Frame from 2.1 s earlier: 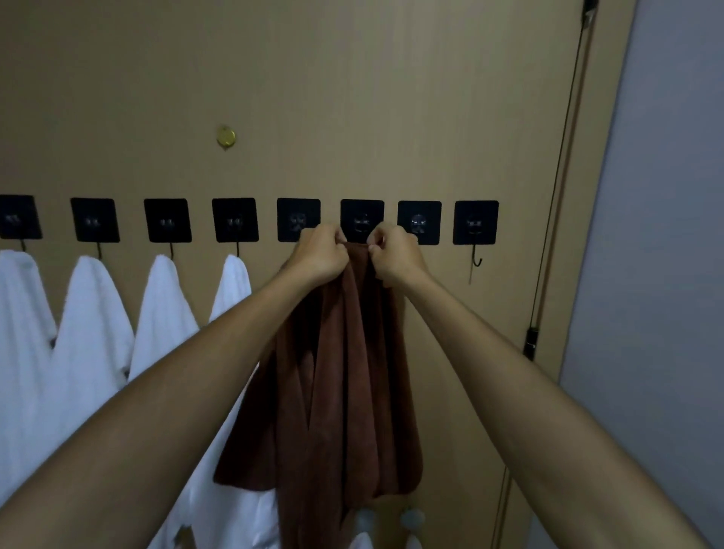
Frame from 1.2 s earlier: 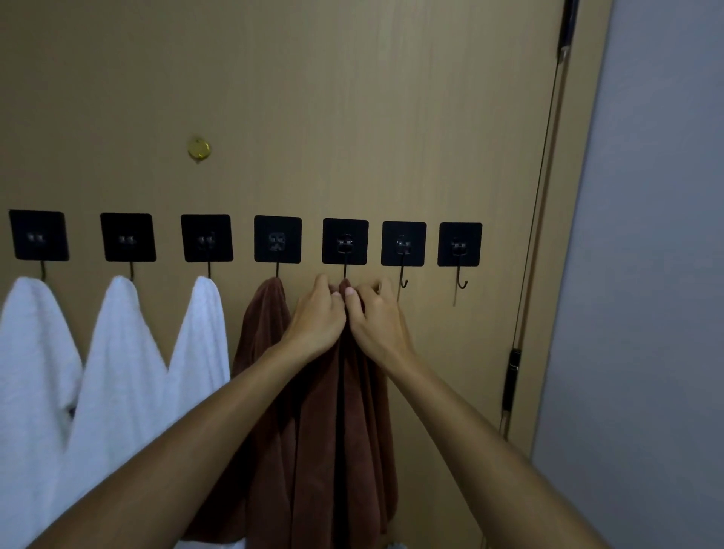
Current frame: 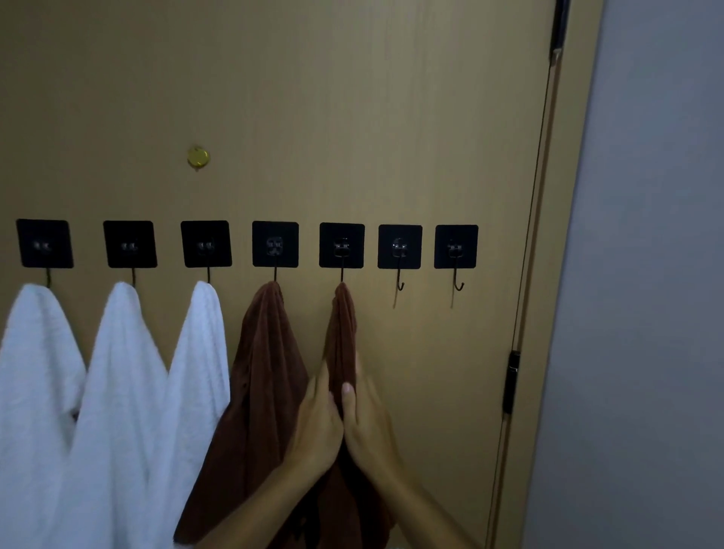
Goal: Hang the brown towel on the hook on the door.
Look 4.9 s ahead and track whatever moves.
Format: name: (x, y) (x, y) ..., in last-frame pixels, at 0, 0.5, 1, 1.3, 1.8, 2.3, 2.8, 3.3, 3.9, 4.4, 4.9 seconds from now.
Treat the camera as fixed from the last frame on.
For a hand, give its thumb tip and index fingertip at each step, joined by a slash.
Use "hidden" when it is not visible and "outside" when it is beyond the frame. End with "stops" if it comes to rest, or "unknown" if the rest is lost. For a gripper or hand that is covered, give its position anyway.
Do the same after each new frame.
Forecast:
left hand: (335, 387)/(330, 354) (324, 350)/(317, 341) (337, 433)/(328, 411) (345, 522)/(329, 501) outside outside unknown
right hand: (346, 381)/(352, 348) (353, 363)/(359, 331) (347, 427)/(352, 400) (345, 485)/(352, 460) outside unknown

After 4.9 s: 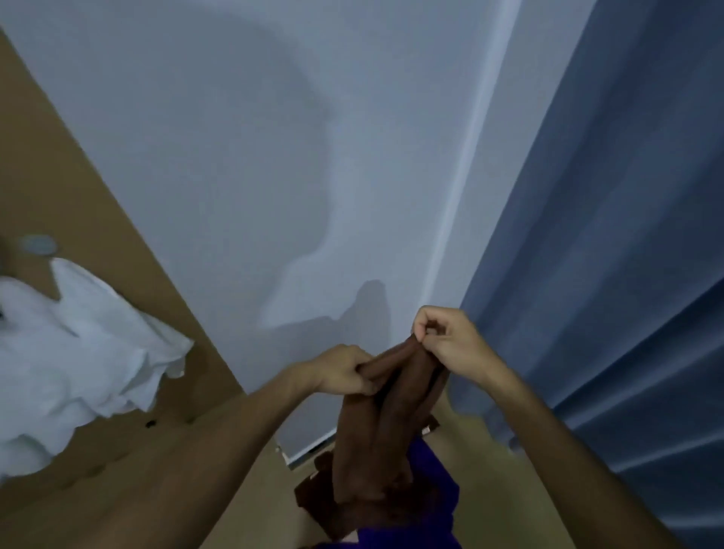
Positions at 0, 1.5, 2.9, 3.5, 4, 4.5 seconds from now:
brown towel: (379, 424) outside outside outside outside outside
left hand: (375, 392)/(378, 384) outside outside outside outside outside
right hand: (430, 345)/(418, 345) outside outside outside outside outside

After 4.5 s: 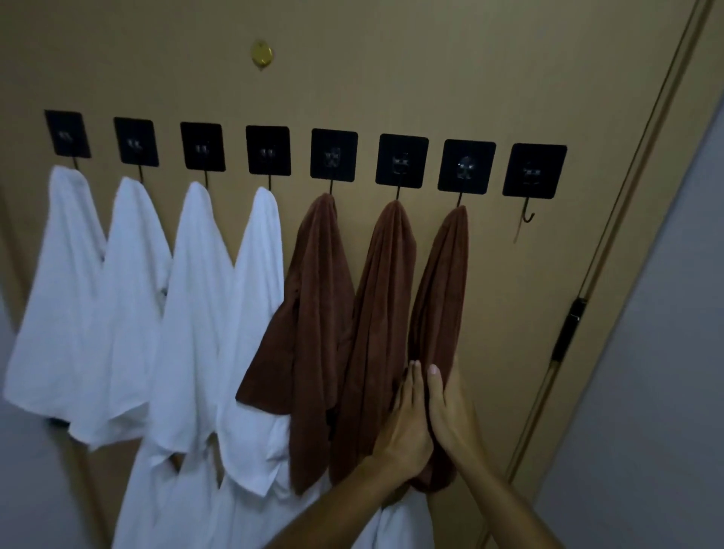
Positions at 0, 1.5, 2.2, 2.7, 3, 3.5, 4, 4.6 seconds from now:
left hand: (438, 409)/(416, 360) (322, 291)/(354, 301) (295, 366)/(297, 357) (300, 453)/(307, 421) (302, 514)/(312, 493) outside unknown
right hand: (432, 361)/(441, 337) (333, 304)/(356, 281) (309, 372)/(338, 333) (315, 437)/(327, 398) (335, 519)/(340, 512) outside unknown

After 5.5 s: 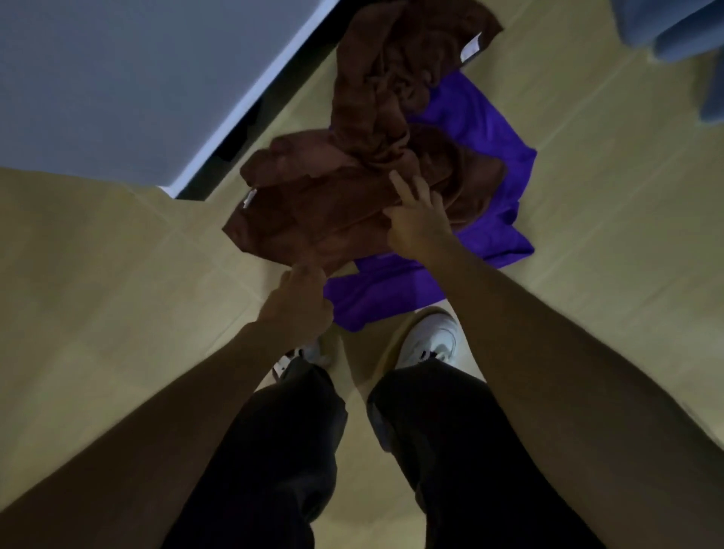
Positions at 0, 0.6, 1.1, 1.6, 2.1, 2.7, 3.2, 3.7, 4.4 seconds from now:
brown towel: (322, 204) (334, 213) (467, 137) hidden hidden hidden hidden hidden hidden
left hand: (318, 299)/(318, 290) (327, 335)/(327, 298) unknown
right hand: (389, 229)/(386, 214) (395, 196)/(392, 210) unknown

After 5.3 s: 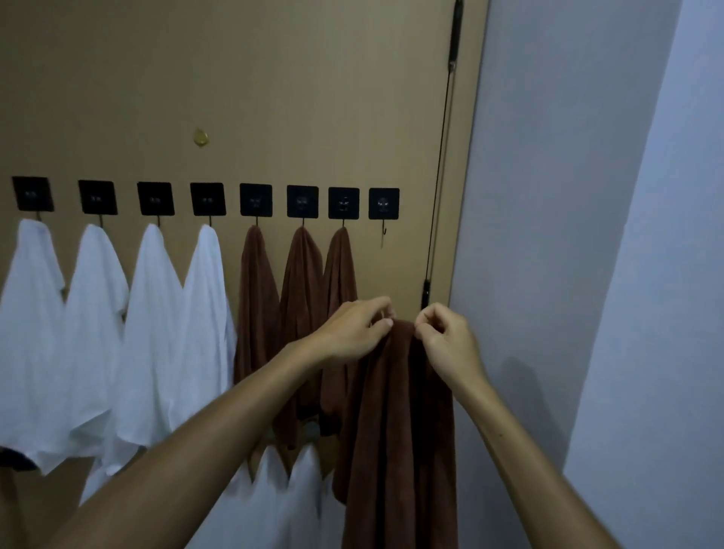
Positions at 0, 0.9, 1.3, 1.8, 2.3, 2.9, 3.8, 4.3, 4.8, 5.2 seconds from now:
brown towel: (398, 441) (380, 308) (387, 329) stops
left hand: (394, 316)/(394, 323) (374, 227)/(377, 224) (381, 267)/(380, 258) (385, 361)/(369, 330) (368, 420)/(369, 414) outside outside outside outside outside
right hand: (419, 325)/(417, 332) (394, 225)/(386, 223) (386, 257)/(384, 247) (383, 339)/(390, 323) (390, 419)/(398, 413) outside outside outside outside outside

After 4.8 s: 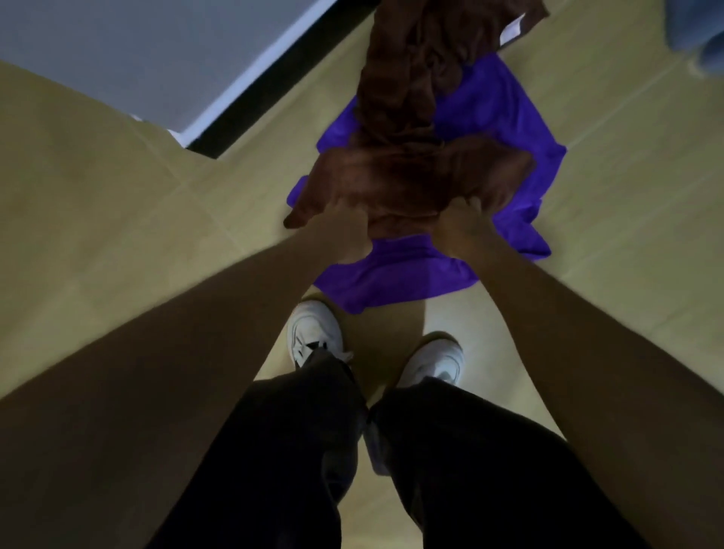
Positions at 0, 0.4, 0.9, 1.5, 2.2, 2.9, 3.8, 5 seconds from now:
brown towel: (407, 185) (398, 208) hidden hidden hidden hidden hidden hidden
left hand: (361, 236)/(357, 211) (380, 277)/(382, 214) unknown
right hand: (437, 223)/(448, 216) (485, 206)/(481, 182) unknown

